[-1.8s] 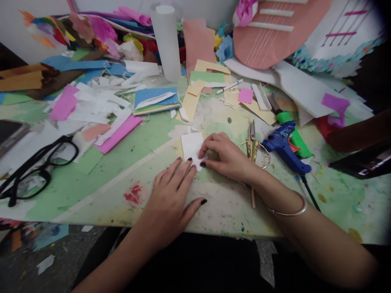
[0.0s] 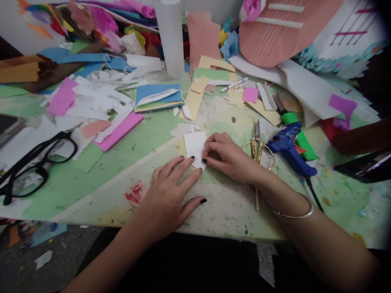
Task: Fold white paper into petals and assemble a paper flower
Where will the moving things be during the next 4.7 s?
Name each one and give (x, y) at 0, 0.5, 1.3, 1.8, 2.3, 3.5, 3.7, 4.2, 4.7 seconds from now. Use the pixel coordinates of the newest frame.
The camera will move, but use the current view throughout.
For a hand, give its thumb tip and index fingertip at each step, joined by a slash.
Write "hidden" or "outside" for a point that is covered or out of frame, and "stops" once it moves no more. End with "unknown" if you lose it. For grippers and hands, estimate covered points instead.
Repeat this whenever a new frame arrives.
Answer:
left hand: (199, 194)/(201, 172) (201, 194)/(203, 168) (201, 194)/(204, 169) (193, 162)/(197, 156) (196, 159)/(196, 162) (198, 162)/(192, 160) (191, 162)/(188, 159) (186, 160)/(186, 159) (175, 130)/(183, 134)
right hand: (206, 158)/(206, 161) (205, 158)/(205, 161) (213, 158)/(207, 160) (212, 166)/(202, 171) (213, 173)/(204, 176) (212, 176)/(205, 176) (212, 177)/(204, 176) (212, 175)/(206, 176) (207, 170)/(207, 176)

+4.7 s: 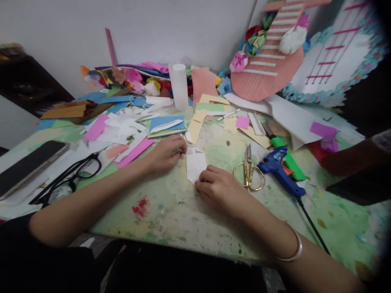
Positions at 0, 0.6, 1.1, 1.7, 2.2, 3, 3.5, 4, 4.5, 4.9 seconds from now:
small folded white paper: (196, 165) (195, 165) (196, 166) (196, 166) (203, 151) (195, 153) (187, 161) (191, 165) stops
left hand: (178, 153)/(184, 156) (182, 158)/(191, 160) (186, 174)/(195, 173) (199, 149)/(203, 151) (204, 134)/(197, 138) (184, 144)/(186, 144) (179, 147)/(178, 150) (175, 168)/(178, 171) (177, 171)/(182, 172) (176, 172)/(181, 171)
right hand: (203, 188)/(204, 194) (198, 187)/(198, 192) (199, 184)/(198, 189) (195, 185)/(198, 189) (203, 172)/(207, 143) (210, 164)/(207, 142) (207, 167)/(200, 166) (208, 169)/(202, 171) (212, 169)/(208, 174) (212, 171)/(209, 174)

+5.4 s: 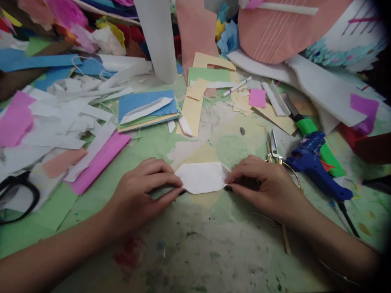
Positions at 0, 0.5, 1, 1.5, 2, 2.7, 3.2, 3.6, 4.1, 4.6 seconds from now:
left hand: (180, 184)/(182, 186) (177, 182)/(178, 185) (177, 180)/(176, 187) (176, 181)/(175, 186) (178, 181)/(187, 186) (177, 189)/(192, 189) (185, 211)/(191, 190) (198, 219)/(204, 188) (201, 218)/(198, 184) (200, 221)/(198, 184)
right hand: (232, 183)/(229, 187) (231, 180)/(228, 185) (230, 181)/(230, 186) (229, 181)/(231, 187) (232, 182)/(221, 186) (231, 179)/(217, 188) (219, 206)/(211, 197) (216, 213)/(206, 185) (221, 213)/(217, 185) (218, 215)/(224, 185)

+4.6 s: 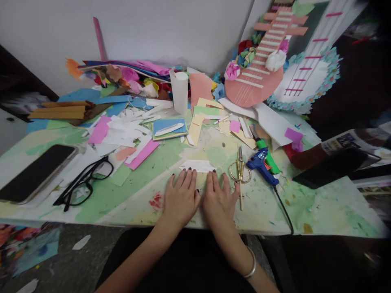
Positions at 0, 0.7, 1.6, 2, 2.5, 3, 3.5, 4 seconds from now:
small folded white paper: (198, 166) (198, 166) (198, 166) (197, 165) (196, 165) (197, 168) (193, 162) (194, 151)
left hand: (195, 189)/(196, 170) (194, 190)/(199, 173) (193, 189)/(189, 170) (189, 188)/(181, 169) (186, 189)/(183, 173) (180, 188)/(180, 177) (179, 180)/(173, 163) (189, 166)/(184, 144)
right hand: (205, 187)/(210, 172) (202, 188)/(198, 173) (203, 188)/(206, 173) (200, 187)/(207, 172) (212, 164)/(207, 161) (187, 165)/(181, 161) (184, 153)/(183, 154) (212, 160)/(211, 153)

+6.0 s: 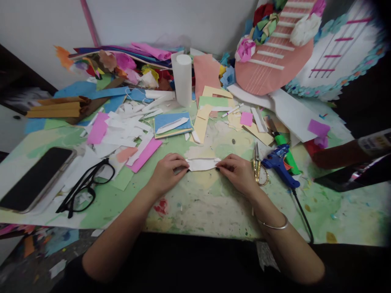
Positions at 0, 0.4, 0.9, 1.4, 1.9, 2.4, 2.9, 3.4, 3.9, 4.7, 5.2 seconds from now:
left hand: (187, 167)/(190, 168) (186, 164)/(190, 166) (188, 166)/(189, 167) (188, 165)/(189, 166) (188, 166)/(189, 167) (188, 164)/(188, 166) (188, 164)/(187, 167) (188, 164)/(186, 165) (186, 164)/(189, 167) (203, 177)/(207, 166) (202, 179)/(203, 170)
right hand: (220, 166)/(215, 167) (220, 165)/(216, 166) (220, 167)/(217, 167) (220, 165)/(217, 166) (220, 165)/(218, 165) (219, 166)/(218, 166) (220, 166)/(218, 167) (221, 167)/(219, 164) (221, 168)/(212, 166) (222, 171)/(212, 167) (209, 179)/(204, 165)

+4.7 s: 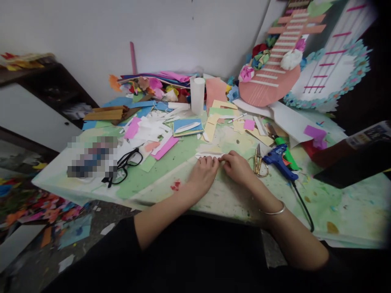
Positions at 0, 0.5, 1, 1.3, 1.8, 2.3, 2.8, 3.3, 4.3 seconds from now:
left hand: (211, 167)/(215, 159) (210, 169)/(211, 163) (207, 169)/(210, 160) (205, 169)/(207, 159) (206, 171)/(209, 159) (205, 171)/(207, 159) (204, 171)/(206, 159) (200, 159)/(200, 161) (206, 160)/(203, 161)
right hand: (227, 164)/(220, 161) (216, 169)/(212, 158) (218, 172)/(214, 162) (220, 172)/(218, 162) (221, 173)/(218, 161) (220, 174)/(221, 160) (221, 174)/(220, 159) (228, 165)/(224, 167) (222, 159)/(221, 163)

